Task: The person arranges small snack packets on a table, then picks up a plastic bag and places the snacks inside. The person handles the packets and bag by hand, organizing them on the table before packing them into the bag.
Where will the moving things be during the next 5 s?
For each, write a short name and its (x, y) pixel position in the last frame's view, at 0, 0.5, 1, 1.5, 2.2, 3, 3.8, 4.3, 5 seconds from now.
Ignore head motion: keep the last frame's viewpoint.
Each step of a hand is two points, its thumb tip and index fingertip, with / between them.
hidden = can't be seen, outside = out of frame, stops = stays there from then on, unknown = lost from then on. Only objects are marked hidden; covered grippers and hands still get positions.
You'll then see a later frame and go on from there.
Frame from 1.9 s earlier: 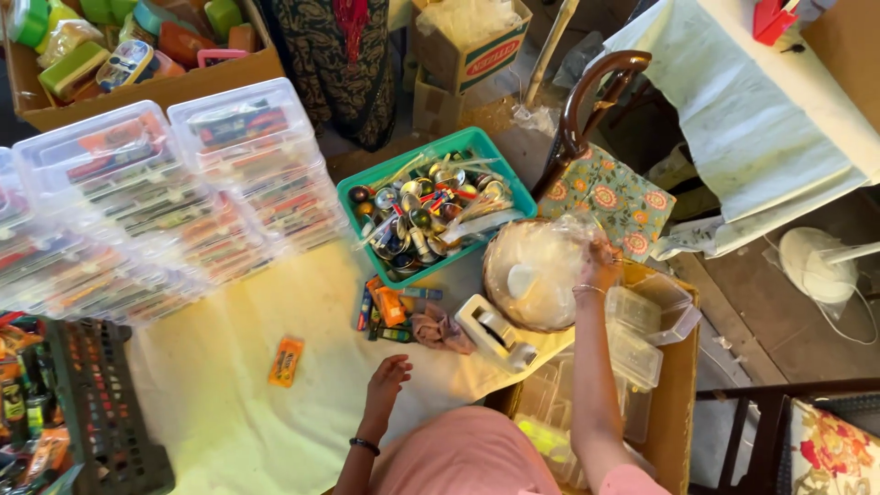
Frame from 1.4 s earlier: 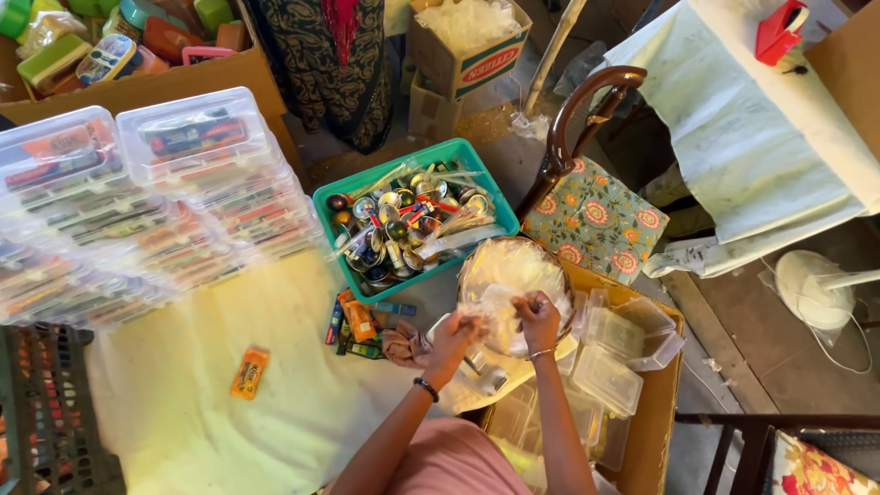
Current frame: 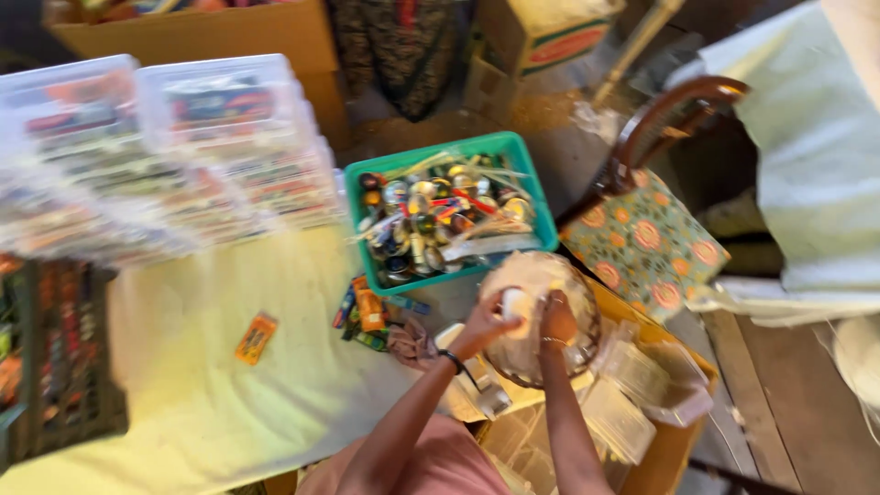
small white block: (514, 304) hidden hidden hidden hidden hidden (568, 340) (566, 342) (545, 319)
left hand: (524, 320)/(521, 289) (543, 336)/(526, 303) (350, 332)/(367, 312) (196, 377)/(191, 364) (209, 264)/(194, 268) (500, 358)/(526, 334) (491, 361)/(524, 336) (511, 348)/(535, 321) (466, 323)/(475, 295)
right hand: (542, 295)/(550, 292) (550, 302)/(552, 285) (551, 319)/(566, 307) (513, 322)/(554, 314) (553, 336)/(566, 338) (581, 328)/(578, 313) (573, 341)/(582, 314) (571, 344)/(585, 323) (539, 320)/(553, 303)

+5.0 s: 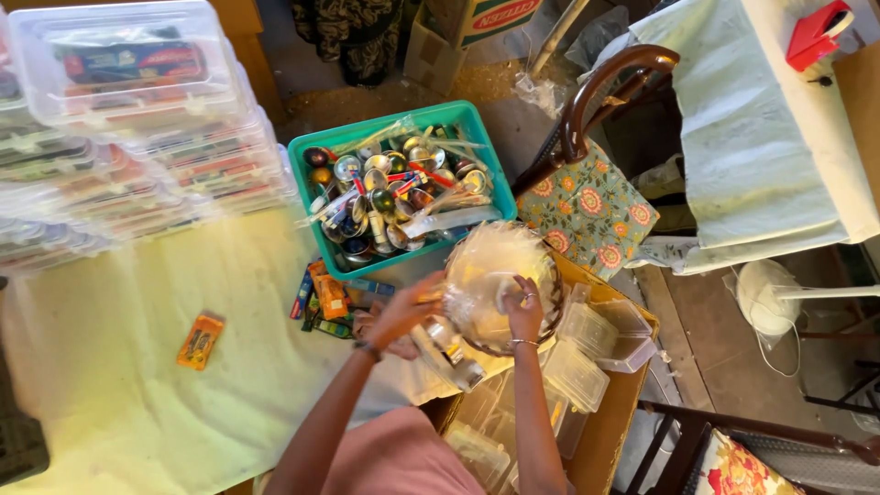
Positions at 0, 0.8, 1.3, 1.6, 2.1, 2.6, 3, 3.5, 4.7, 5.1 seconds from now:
small white block: (512, 293) (498, 296) (490, 298) (486, 295) (519, 306) stops
crinkled clear plastic bag: (461, 292) (209, 461) (215, 467) (228, 473) (250, 435) (245, 433) (209, 428) (206, 442) (216, 452) (261, 437)
left hand: (436, 307)/(442, 277) (210, 448)/(214, 439) (205, 456)/(207, 450) (216, 455)/(216, 447) (244, 419)/(251, 402) (210, 432)/(220, 415) (181, 455)/(178, 433) (152, 439)/(164, 434) (175, 447)/(182, 439) (217, 421)/(215, 404)
right hand: (504, 295)/(516, 277) (486, 331)/(497, 299) (502, 307)/(505, 302) (502, 303)/(504, 300) (428, 318)/(441, 314) (263, 409)/(264, 405) (246, 402)/(244, 397) (234, 409)/(248, 407) (235, 409)/(240, 401) (282, 372)/(284, 374)

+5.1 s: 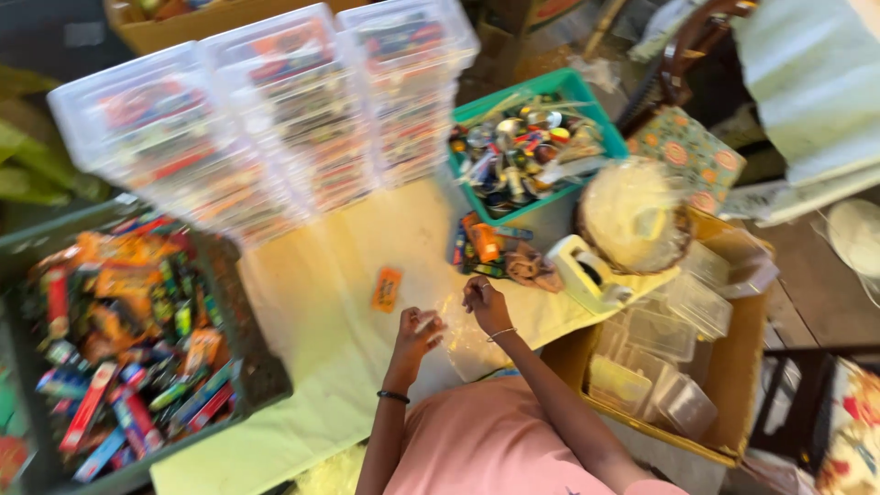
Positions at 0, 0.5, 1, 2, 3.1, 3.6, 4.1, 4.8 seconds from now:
small white block: (649, 223) (649, 223) (643, 206) (633, 170) (618, 186) stops
crinkled clear plastic bag: (465, 337) (537, 238) (644, 210) hidden hidden hidden hidden hidden
left hand: (437, 319)/(425, 312) (548, 246)/(545, 245) (627, 212)/(639, 201) (598, 218)/(614, 185) (623, 246)/(629, 239) (628, 241)/(625, 212) (628, 236)/(624, 221) (633, 240)/(630, 233)
right hand: (465, 287)/(466, 290) (639, 226)/(646, 219) (651, 203)/(646, 195) (627, 182)/(633, 159) (639, 205)/(611, 177) stops

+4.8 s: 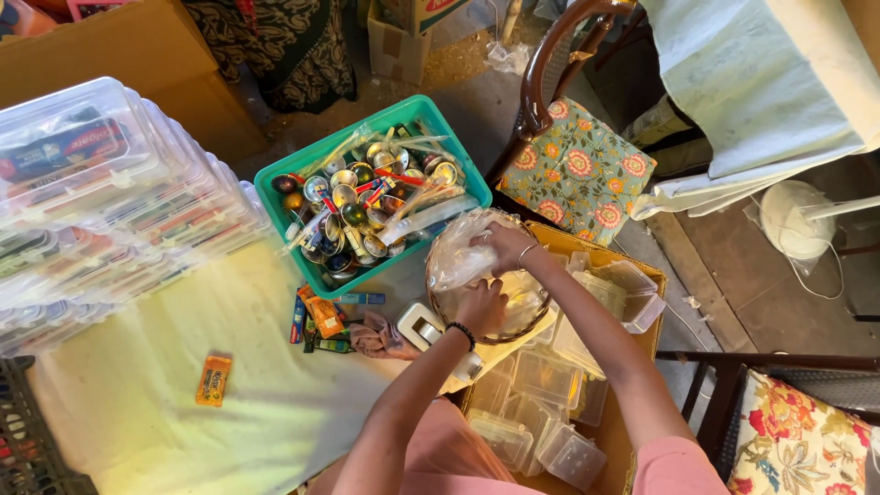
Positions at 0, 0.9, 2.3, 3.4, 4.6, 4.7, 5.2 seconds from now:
stack of flat clear plastic bags: (520, 296) (517, 299) (518, 300) (518, 305) (466, 352) (478, 347) (493, 283)
left hand: (502, 311)/(502, 301) (495, 302)/(498, 287) (496, 297)/(508, 293) (490, 305)/(491, 289) (462, 291)/(468, 265) (469, 294)/(479, 272) (464, 291)/(466, 273)
right hand: (498, 278)/(469, 245) (500, 277)/(470, 243) (506, 277)/(478, 243) (500, 275)/(486, 238) (501, 272)/(508, 256) (504, 271)/(510, 258) (527, 275)/(517, 269)

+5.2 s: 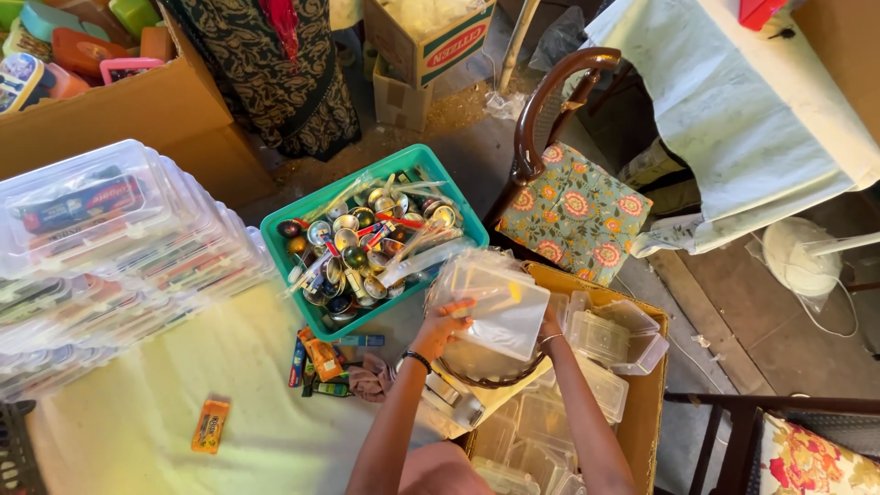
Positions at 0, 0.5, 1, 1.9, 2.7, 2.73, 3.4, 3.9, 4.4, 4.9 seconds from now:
small white block: hidden (562, 311) (497, 305) (529, 306) (558, 308) (557, 308) (494, 308) (486, 313) (492, 330) (492, 330)
clear plastic bag: hidden hidden hidden hidden hidden hidden (436, 277) (378, 302) (352, 359) (260, 468)
left hand: (470, 320)/(472, 302) (464, 317)/(465, 302) (474, 322)/(480, 293) (476, 342)/(483, 331) (493, 327)/(482, 325) (493, 327)/(480, 323) (440, 287)/(445, 287) (396, 305)/(401, 307) (358, 382)/(356, 378) (249, 436)/(253, 433)
right hand: (532, 304)/(522, 298) (545, 327)/(555, 295) (490, 318)/(495, 290) (523, 299)/(532, 293) (557, 307)/(567, 293) (557, 307)/(566, 293) (479, 320)/(496, 287) (469, 330)/(497, 286) (360, 352)/(371, 331) (305, 430)/(310, 409)

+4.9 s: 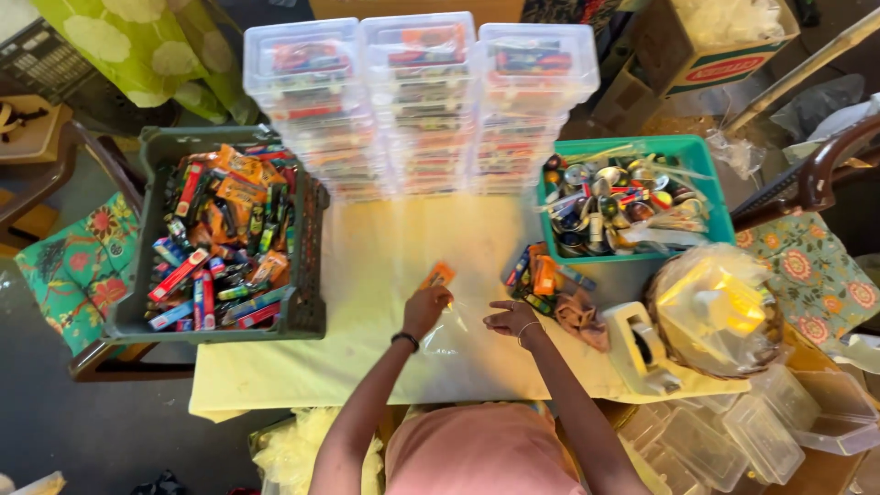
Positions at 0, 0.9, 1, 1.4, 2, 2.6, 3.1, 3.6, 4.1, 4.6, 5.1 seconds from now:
orange snack packet: (437, 278) (437, 282) (437, 274) (437, 274) (438, 289) (469, 308) (457, 317) (435, 284) (430, 273) (423, 284) (410, 278)
clear plastic bag: (447, 327) (394, 306) (401, 299) (399, 296) (396, 266) (417, 273) (445, 298) (444, 270) (432, 273) (431, 269) (424, 266)
left hand: (450, 298)/(451, 299) (391, 292)/(389, 300) (393, 288)/(390, 297) (389, 286)/(379, 292) (406, 297)/(408, 270) (425, 299)/(426, 288) (445, 307)/(442, 297) (463, 313)/(463, 298) (412, 273)/(425, 258) (371, 264)/(427, 231) (384, 261)/(425, 236)
right hand: (488, 317)/(491, 305) (439, 290)/(455, 283) (421, 295)/(429, 287) (409, 286)/(413, 282) (445, 298)/(449, 276) (478, 310)/(484, 310) (467, 320)/(468, 316) (461, 305)/(450, 303) (455, 295)/(451, 280) (458, 301)/(455, 293) (444, 306)/(445, 307)

